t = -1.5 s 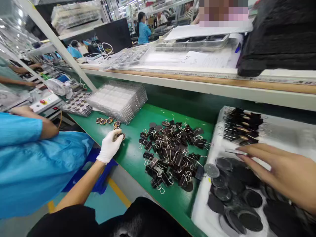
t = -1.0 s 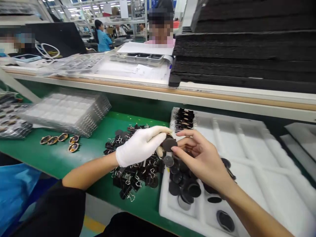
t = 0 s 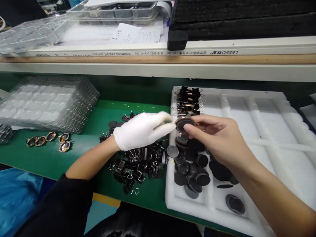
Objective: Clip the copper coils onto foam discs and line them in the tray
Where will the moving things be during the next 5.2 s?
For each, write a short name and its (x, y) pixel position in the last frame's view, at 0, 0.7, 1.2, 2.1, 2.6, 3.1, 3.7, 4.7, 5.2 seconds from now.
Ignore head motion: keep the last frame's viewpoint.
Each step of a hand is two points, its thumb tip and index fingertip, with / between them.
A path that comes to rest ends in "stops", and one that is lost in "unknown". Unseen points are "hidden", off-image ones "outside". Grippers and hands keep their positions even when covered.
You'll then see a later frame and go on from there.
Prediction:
copper ring: (184, 124) (185, 136) (171, 141) (160, 126) (145, 114) (144, 115) (154, 113) (173, 137) (175, 141)
black foam disc: (185, 124) (185, 137) (171, 144) (160, 126) (145, 116) (143, 116) (153, 115) (173, 135) (175, 139)
black binder clip: hidden (174, 119) (164, 122) (144, 120) (134, 106) (136, 109) (145, 104) (163, 126) (164, 131)
left hand: (173, 131)/(172, 125) (174, 119)/(170, 115) (178, 115)/(168, 121) (137, 74)/(148, 108) (117, 67)/(134, 98) (121, 70)/(135, 101) (138, 72)/(145, 99) (170, 102)/(173, 122) (171, 106)/(171, 130)
right hand: (182, 126)/(182, 126) (182, 136)/(179, 135) (170, 141)/(164, 136) (156, 129)/(161, 126) (141, 119)/(147, 119) (140, 119)/(144, 118) (154, 115)/(149, 110) (184, 137)/(170, 144) (177, 137)/(177, 133)

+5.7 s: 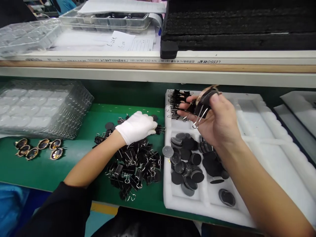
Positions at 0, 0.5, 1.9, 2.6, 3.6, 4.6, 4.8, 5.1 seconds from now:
copper ring: (207, 95) (167, 136) (183, 129) (177, 119) (183, 119) stops
black foam disc: (209, 98) (168, 139) (183, 131) (177, 121) (184, 121) stops
black binder clip: (199, 110) hidden (192, 128) (187, 120) (190, 120) stops
black binder clip: (159, 129) (158, 122) (174, 129) (168, 120) (177, 120) stops
copper ring: hidden hidden hidden hidden (54, 161) (71, 157) (123, 147) (163, 131)
black foam disc: hidden hidden hidden hidden hidden (174, 135) (160, 143) (166, 132)
left hand: (154, 131)/(148, 130) (165, 123)/(151, 124) (167, 131)/(151, 134) (168, 118)/(166, 118) (160, 126)/(156, 119) (82, 153)/(68, 147) (127, 154)/(118, 128) (171, 145)/(174, 110)
right hand: (207, 95)/(201, 98) (164, 143)/(162, 139) (179, 134)/(178, 132) (184, 123)/(177, 116) (190, 140)/(187, 132) (175, 139)/(169, 138) (172, 145)/(162, 144) (181, 137)/(170, 133)

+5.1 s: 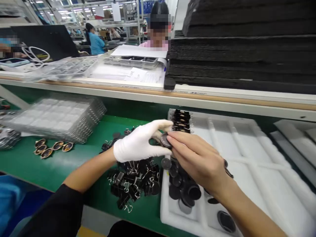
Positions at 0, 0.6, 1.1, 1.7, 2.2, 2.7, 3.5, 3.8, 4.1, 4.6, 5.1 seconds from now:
copper ring: (164, 140) (176, 136) (175, 135) (173, 155) (166, 156) (163, 146) (163, 148) (157, 159) (151, 157) (156, 144) (144, 129)
black foam disc: (166, 141) (177, 136) (175, 135) (174, 155) (167, 155) (163, 147) (163, 149) (157, 154) (151, 159) (155, 143) (142, 128)
black binder clip: hidden hidden hidden hidden (158, 137) (160, 135) (162, 136) (154, 138) (151, 136) (145, 132) (137, 122)
left hand: (170, 152)/(173, 125) (163, 138)/(163, 134) (151, 146)/(149, 150) (150, 133)/(149, 137) (157, 127)/(155, 130) (156, 127)/(153, 131) (161, 128)/(158, 124) (161, 131)/(153, 139) (160, 128)/(148, 137) (150, 108)/(143, 124) (135, 99)/(132, 115)
right hand: (178, 147)/(168, 141) (172, 133)/(173, 131) (175, 133)/(172, 130) (174, 157)/(166, 150) (167, 156)/(161, 150) (161, 148)/(159, 143) (164, 149)/(159, 146) (154, 158)/(146, 156) (152, 157)/(145, 156) (153, 144)/(157, 141) (140, 130)/(147, 129)

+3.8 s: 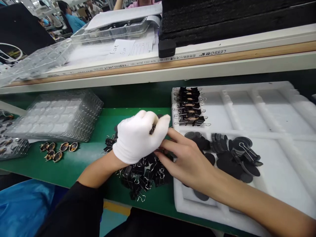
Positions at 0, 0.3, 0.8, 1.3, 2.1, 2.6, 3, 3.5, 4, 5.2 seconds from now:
copper ring: (162, 151) (154, 151) (156, 135) (139, 119) (191, 100) (178, 114) (173, 118) (161, 137) (157, 138) (168, 115)
black foam disc: (161, 147) (154, 153) (155, 135) (138, 119) (193, 103) (179, 116) (173, 120) (164, 131) (156, 140) (168, 116)
black binder clip: (155, 128) (150, 126) (142, 123) (131, 112) (187, 112) (173, 125) (169, 128) hidden hidden (178, 115)
black binder clip: hidden hidden hidden hidden (158, 131) (152, 108) (161, 105) (152, 121) (146, 133) (159, 116)
left hand: (162, 119)/(154, 129) (160, 114)/(147, 129) (144, 91)/(139, 114) (123, 83)/(123, 105) (159, 127)/(152, 130) (160, 111)/(156, 112) (157, 106)/(159, 105) (161, 110)/(154, 115) (147, 100)/(145, 123) (158, 111)/(166, 106)
right hand: (158, 151)/(148, 150) (155, 151)/(146, 151) (154, 136)/(158, 132) (137, 121)/(144, 118) (188, 99)/(188, 100) (173, 113)/(169, 112) (170, 115)/(165, 116) (155, 137)/(150, 134) (153, 142)/(150, 136) (196, 94)/(177, 113)

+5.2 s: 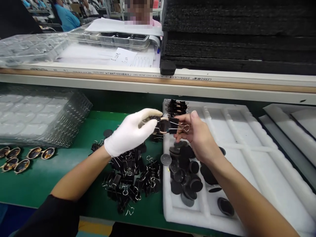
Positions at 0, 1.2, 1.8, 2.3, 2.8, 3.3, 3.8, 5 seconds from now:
copper ring: (164, 125) (165, 139) (163, 136) (168, 135) (186, 123) (199, 108) (207, 105) (198, 106)
black foam disc: (164, 126) (164, 140) (163, 138) (168, 135) (185, 125) (199, 110) hidden (198, 107)
black binder clip: (173, 126) (176, 138) (172, 140) (176, 135) (195, 124) (206, 110) hidden (203, 107)
black binder clip: (157, 126) (154, 135) (155, 137) (160, 135) (177, 122) (193, 107) (202, 104) (193, 106)
left hand: (157, 121)/(162, 116) (165, 137)/(169, 141) (164, 138)/(167, 133) (166, 145)/(172, 122) (181, 127)/(179, 118) (197, 110)/(193, 106) (199, 106)/(194, 102) (187, 113)/(183, 110)
right hand: (191, 110)/(172, 124) (182, 116)/(182, 137) (182, 120)/(179, 140) (180, 113)/(183, 136) (193, 124)/(191, 128) (217, 107)/(210, 106) (207, 110)/(210, 106) (212, 114)/(209, 107)

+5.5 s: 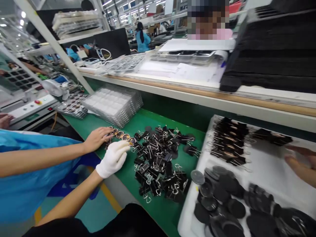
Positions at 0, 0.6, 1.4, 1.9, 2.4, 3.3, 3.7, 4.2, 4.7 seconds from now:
copper ring: hidden hidden (163, 124) (210, 135) (212, 140) (217, 144) (217, 152) (214, 148) (226, 140)
black foam disc: hidden hidden (226, 163) (241, 139) (214, 138) (215, 144) (217, 155) hidden hidden
left hand: (125, 152)/(131, 147) (130, 141)/(134, 133) (167, 120)/(168, 115) (210, 138)/(222, 123) (213, 142)/(223, 135) (219, 139)/(221, 140) (220, 139)/(222, 143) (219, 149)/(219, 147) (209, 142)/(203, 148)

